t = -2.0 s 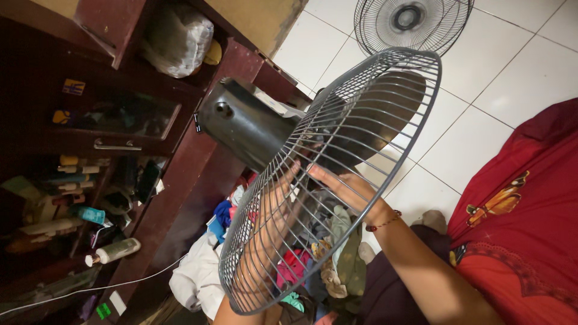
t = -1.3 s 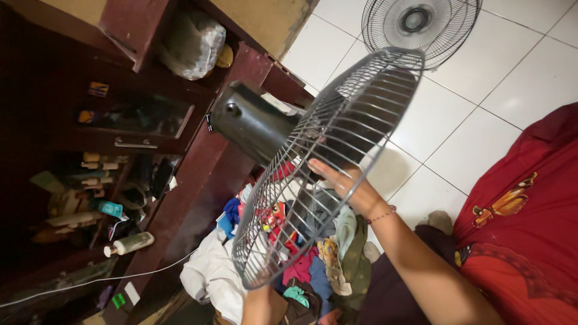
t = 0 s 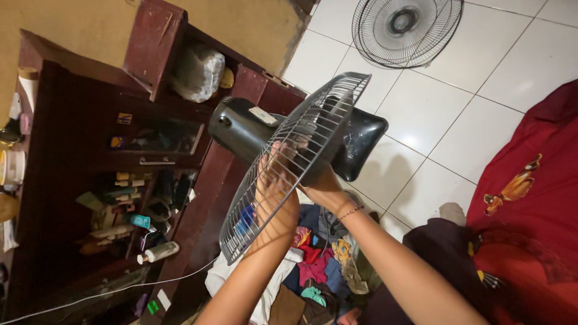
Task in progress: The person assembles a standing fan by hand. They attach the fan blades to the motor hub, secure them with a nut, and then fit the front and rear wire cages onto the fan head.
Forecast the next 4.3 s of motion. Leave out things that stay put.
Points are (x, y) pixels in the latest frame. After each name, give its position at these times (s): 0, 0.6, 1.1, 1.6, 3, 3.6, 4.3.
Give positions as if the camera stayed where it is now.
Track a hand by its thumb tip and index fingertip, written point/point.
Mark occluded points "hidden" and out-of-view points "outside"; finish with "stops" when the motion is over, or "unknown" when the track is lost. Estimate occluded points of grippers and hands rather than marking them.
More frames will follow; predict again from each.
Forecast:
dark three-blade fan propeller: (318, 155) (310, 159) (315, 160) (313, 164) (335, 165) (330, 149) (307, 157)
left hand: (290, 176)/(285, 152) (292, 175)/(283, 155) (284, 184)/(280, 166) (284, 186)/(282, 167) (292, 188)/(289, 162) (334, 238)/(305, 204) (326, 202)/(302, 188)
right hand: (291, 173)/(290, 160) (284, 176)/(293, 149) (291, 178)/(299, 152) (294, 181)/(298, 158) (303, 185)/(298, 170) (295, 175)/(297, 154) (315, 172)/(309, 143)

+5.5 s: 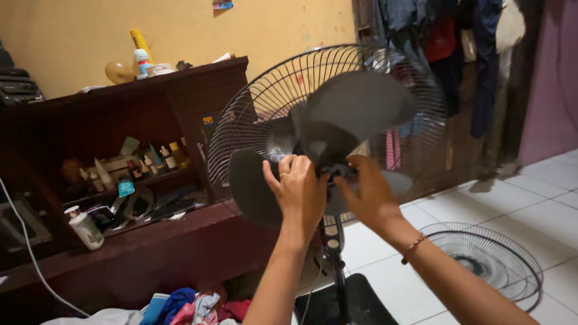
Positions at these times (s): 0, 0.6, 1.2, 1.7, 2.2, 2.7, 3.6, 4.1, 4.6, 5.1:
left hand: (328, 173)/(313, 166) (328, 175)/(317, 173) (325, 181)/(319, 175) (326, 180)/(320, 173) (303, 163)/(311, 158) (301, 154)/(309, 150) (302, 153)/(306, 146) (303, 152)/(308, 143) (314, 152)/(320, 140) (315, 156)/(318, 139)
right hand: (338, 182)/(350, 159) (333, 177)/(345, 153) (332, 175)/(344, 158) (333, 177)/(346, 160) (337, 171)/(349, 152) (339, 172)/(348, 163) (340, 176)/(346, 156) (341, 177)/(347, 159) (327, 191)/(336, 158) (323, 185)/(329, 152)

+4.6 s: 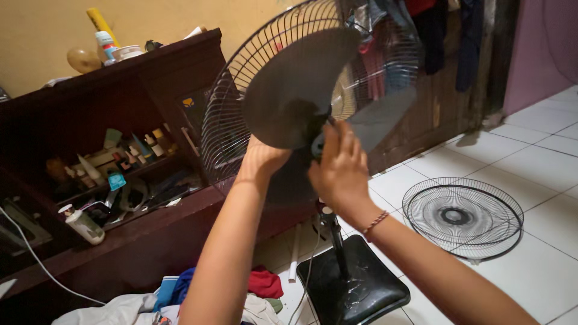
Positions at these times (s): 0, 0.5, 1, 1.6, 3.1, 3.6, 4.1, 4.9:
dark three-blade fan propeller: (320, 137) (321, 130) (322, 130) (323, 132) (334, 201) (358, 207) (376, 235) (398, 224)
left hand: (301, 122)/(306, 108) (303, 126)/(304, 108) (303, 128)/(303, 105) (302, 131)/(303, 108) (281, 156)/(296, 123) (296, 216)/(285, 189) (291, 273)/(318, 256) (342, 260)/(345, 255)
right hand: (319, 161)/(326, 125) (315, 156)/(318, 120) (314, 156)/(318, 121) (317, 156)/(317, 129) (335, 222)/(339, 192) (356, 229)/(372, 192) (369, 250)/(386, 214) (385, 241)/(401, 207)

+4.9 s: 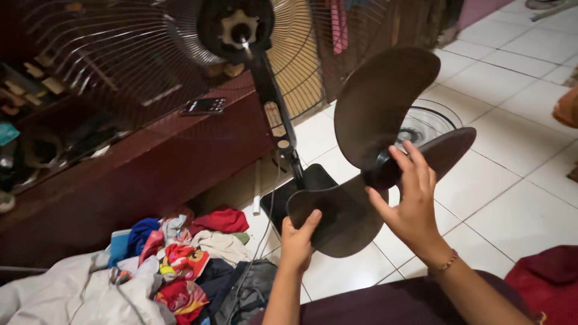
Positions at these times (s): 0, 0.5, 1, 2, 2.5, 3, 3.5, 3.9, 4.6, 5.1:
dark three-blade fan propeller: (384, 169) (406, 166) (501, 140) hidden hidden outside outside outside outside outside
left hand: (318, 214)/(320, 207) (343, 198)/(347, 195) (408, 176)/(407, 173) outside unknown
right hand: (371, 190)/(393, 149) (396, 184)/(425, 152) (478, 138)/(538, 115) unknown

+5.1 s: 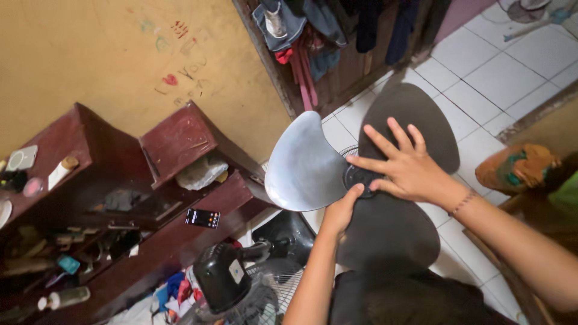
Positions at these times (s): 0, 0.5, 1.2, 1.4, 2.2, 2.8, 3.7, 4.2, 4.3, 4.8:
dark three-blade fan propeller: (361, 179) (374, 162) (357, 162) (352, 164) (352, 164) (345, 167) (388, 176) (407, 168) (405, 165) (387, 173)
left hand: (359, 187)/(359, 184) (372, 170)/(372, 172) (357, 169)/(356, 175) (352, 170)/(357, 176) (353, 169)/(357, 173) (346, 173)/(346, 171) (371, 223)/(367, 217) (396, 209)/(395, 203) (400, 208)/(395, 202) (387, 211)/(378, 208)
right hand: (370, 188)/(354, 161) (395, 152)/(374, 118) (413, 157)/(396, 127) (424, 126)/(423, 92) (382, 152)/(382, 115) (401, 170)/(403, 159) (432, 197)/(435, 199) (444, 190)/(445, 192) (440, 185)/(440, 187) (414, 189)/(414, 189)

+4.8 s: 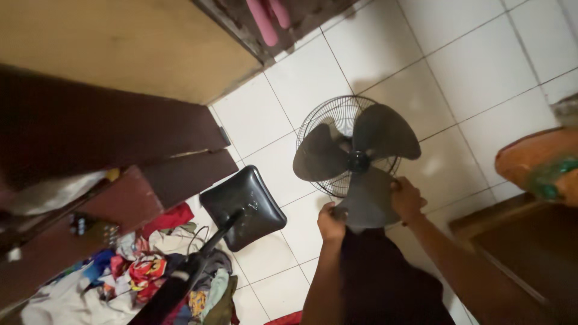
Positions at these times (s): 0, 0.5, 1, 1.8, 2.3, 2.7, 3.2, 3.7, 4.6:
dark three-blade fan propeller: (359, 161) (340, 153) (320, 162) stops
left hand: (345, 212)/(335, 204) (340, 199)/(327, 182) (338, 200)/(337, 180) outside/(288, 292) outside outside outside outside outside
right hand: (394, 183)/(395, 181) (368, 173)/(368, 173) (355, 178)/(358, 171) (324, 267)/(317, 235) outside outside outside outside outside

